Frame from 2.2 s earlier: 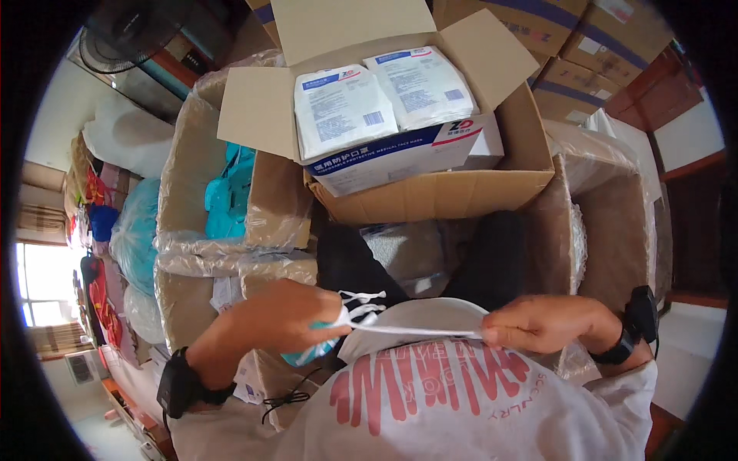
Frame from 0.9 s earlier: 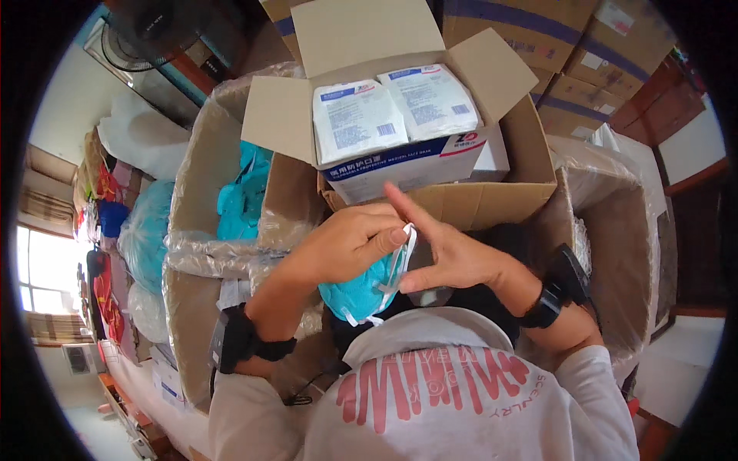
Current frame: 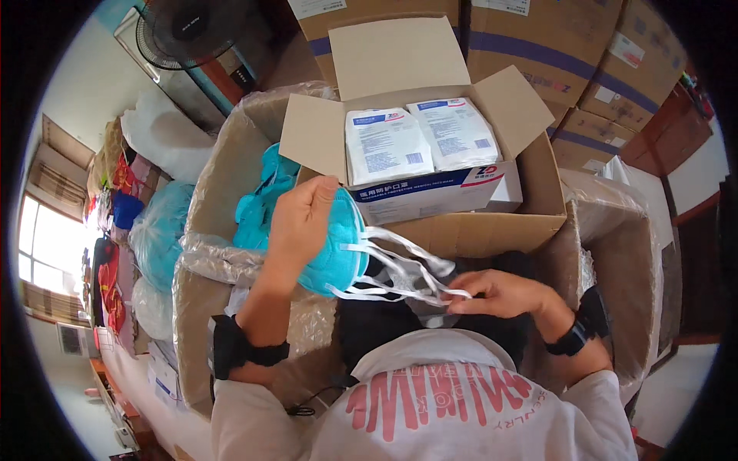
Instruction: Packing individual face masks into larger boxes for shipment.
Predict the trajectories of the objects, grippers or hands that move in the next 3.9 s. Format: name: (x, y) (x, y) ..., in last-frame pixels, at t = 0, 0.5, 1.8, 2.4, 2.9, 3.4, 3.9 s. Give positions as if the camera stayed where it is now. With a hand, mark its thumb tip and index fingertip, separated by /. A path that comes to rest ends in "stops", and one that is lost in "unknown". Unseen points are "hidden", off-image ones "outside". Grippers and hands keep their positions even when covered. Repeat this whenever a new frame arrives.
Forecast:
teal folded face masks: (334, 248) (368, 247) (342, 208) (314, 208) (278, 228) (260, 208) hidden
white elastic mask straps: (406, 271) (418, 257) (380, 208) (370, 260) (399, 273) (622, 255) hidden
left hand: (340, 186)/(340, 191) (376, 177)/(369, 190) (285, 165)/(313, 181) (254, 177)/(283, 191) (243, 222)/(246, 227) (218, 195)/(230, 184) (386, 177)/(379, 150)
right hand: (455, 294)/(452, 285) (422, 273)/(412, 274) (380, 221)/(368, 220) (362, 258)/(364, 273) (402, 281)/(404, 305) (638, 268)/(637, 281) (471, 150)/(483, 127)

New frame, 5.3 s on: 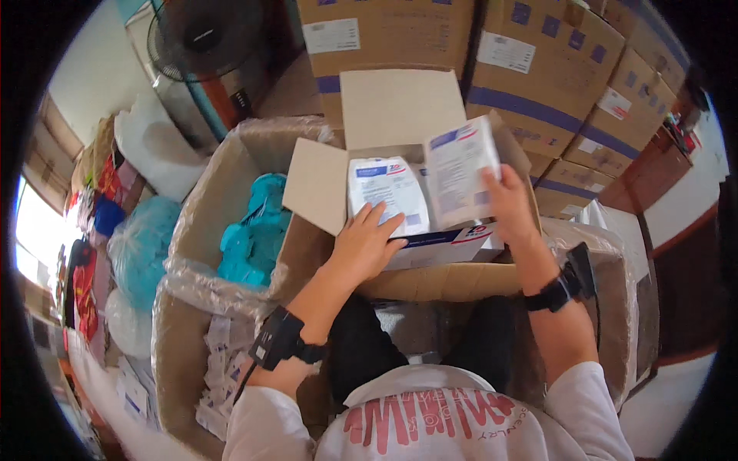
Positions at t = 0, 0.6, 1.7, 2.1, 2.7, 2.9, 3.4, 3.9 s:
white and blue mask packets: (462, 171) (419, 212) (409, 286) (397, 294) (378, 264) (387, 253) (403, 215) (391, 222)
left hand: (397, 242)/(397, 216) (379, 203)/(386, 188) (400, 280)/(402, 255) (533, 337)/(548, 278) (518, 350)/(522, 315) (506, 339)/(503, 305) (503, 354)/(495, 342) (483, 347)/(478, 338)
right hand: (485, 170)/(481, 169) (463, 226)/(457, 216) (422, 279)/(429, 260) (402, 296)/(405, 278) (419, 239)/(412, 233) (427, 228)/(422, 228) (454, 199)/(448, 201) (448, 209)/(439, 208)

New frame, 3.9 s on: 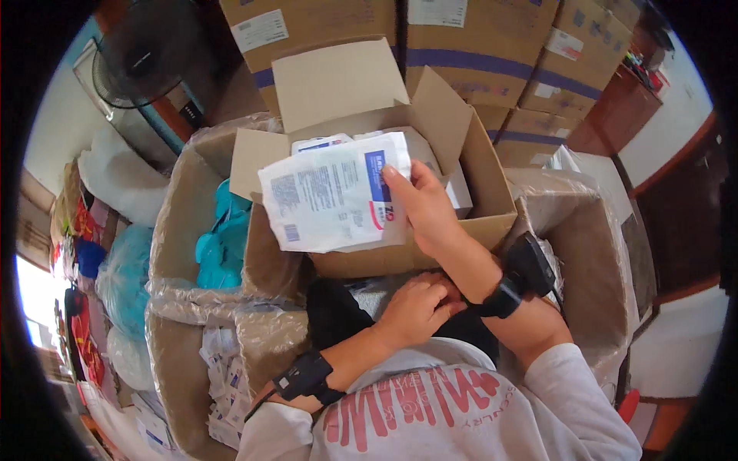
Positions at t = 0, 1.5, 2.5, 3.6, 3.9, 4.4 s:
white and blue mask packets: (334, 194) (366, 297) (386, 345) (316, 278) (325, 286) (332, 282)
teal folded face masks: hidden hidden hidden (375, 209) (394, 310) (383, 296)
left hand: (458, 308)/(451, 299) (385, 287)/(378, 270) (397, 283)/(398, 294) (272, 246)/(278, 240) (312, 262)/(315, 254) (330, 243)/(334, 234)
right hand: (389, 169)/(383, 171) (412, 280)/(419, 265) (411, 312)/(425, 300) (419, 194)/(414, 188) (360, 263)/(360, 259) (359, 260)/(362, 253)

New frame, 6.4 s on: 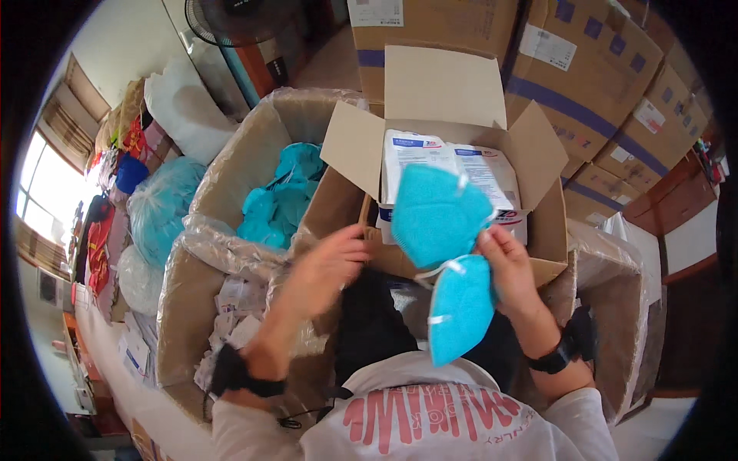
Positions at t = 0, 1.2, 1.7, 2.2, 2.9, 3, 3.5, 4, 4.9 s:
teal folded face masks: (450, 254) (432, 258) (426, 266) (430, 278) (398, 192) (373, 181) (371, 178) (318, 162) (410, 360)
white elastic mask straps: (444, 270) (465, 231) (457, 247) (455, 325) (443, 262) (431, 252) (426, 255) (408, 251) hidden
left hand: (349, 261)/(357, 231) (401, 274)/(408, 247) (413, 271)/(418, 258) (424, 264)/(419, 243) (408, 211)/(443, 221) (375, 193)/(415, 211) (372, 194)/(403, 209) (325, 169)/(345, 196) (385, 356)/(415, 332)
right hand: (482, 234)/(475, 241) (468, 263)/(475, 243) (445, 288)/(464, 258) (461, 278)/(447, 267) (475, 266)/(459, 281) (482, 273)/(467, 288) (480, 248)/(462, 252) (463, 290)/(454, 307) (453, 366)/(444, 353)

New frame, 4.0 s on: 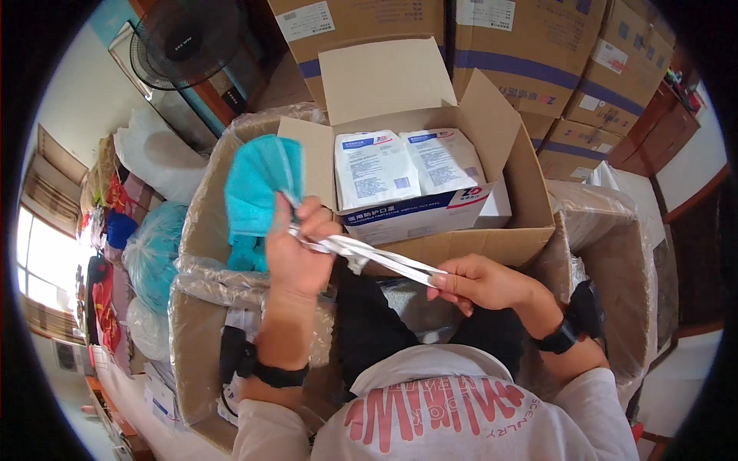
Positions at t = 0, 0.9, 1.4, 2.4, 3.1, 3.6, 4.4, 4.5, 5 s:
teal folded face masks: (264, 187) (395, 360) (344, 311) (282, 176) (276, 183) (404, 273) (369, 305) (299, 261) (330, 215)
white elastic mask straps: (369, 254) hidden hidden (364, 259) (362, 260) (390, 292) (431, 335) (417, 324) (346, 264)
left hand: (273, 191)/(295, 214) (370, 360)/(395, 331) (327, 309)/(336, 274) (310, 185)/(333, 188) (304, 191)/(324, 189) (408, 300)/(408, 308) (363, 314)/(371, 287) (294, 285)/(290, 273) (328, 233)/(349, 243)
right hand: (436, 281)/(432, 300) (441, 359)/(431, 347) (501, 328)/(503, 332) (418, 289)/(411, 299) (402, 281)/(392, 298) (427, 275)/(417, 259) (446, 346)/(452, 345) (479, 323)/(482, 330) (452, 279)/(448, 277)

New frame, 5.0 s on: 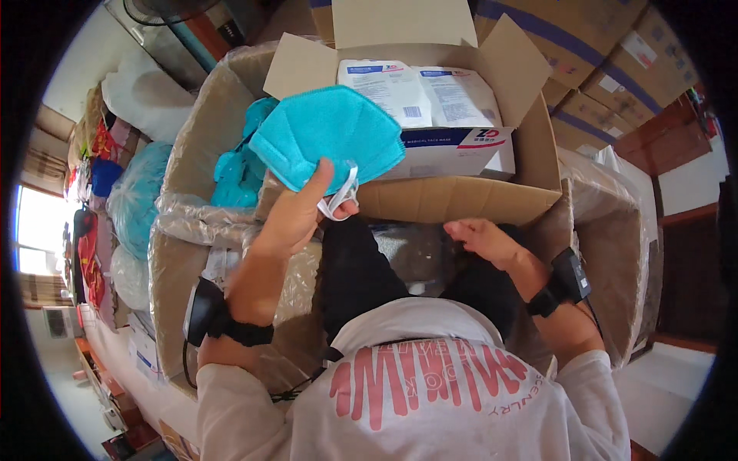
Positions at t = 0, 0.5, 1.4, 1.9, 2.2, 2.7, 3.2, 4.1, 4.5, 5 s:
teal folded face masks: (327, 138) (433, 148) (375, 169) (373, 120) (344, 88) (369, 113) (344, 94) hidden hidden hidden
white elastic mask straps: (340, 196) (422, 212) (403, 180) (358, 166) (452, 138) (443, 214) (330, 220) hidden hidden hidden
white and blue mask packets: (458, 98) (458, 98) (458, 98) (458, 98) (458, 98) (458, 98) (458, 98) (458, 98) (458, 98) (449, 81)
left hand: (323, 158)/(346, 173) (381, 172)/(410, 174) (386, 126)/(367, 131) (352, 65)/(341, 82) (307, 27)/(315, 43) (322, 58)/(335, 81) (298, 39)/(308, 60) (194, 109)/(195, 102) (381, 146)/(365, 117) (382, 150)/(366, 119)
right hand: (453, 228)/(447, 226) (456, 171)/(441, 150) (414, 190)/(416, 184) (340, 216)/(366, 224) (460, 148)/(457, 153) (437, 181)/(417, 188) (326, 234)/(325, 226) (595, 185)/(591, 189) (437, 112)/(469, 90) (462, 86)/(482, 60)

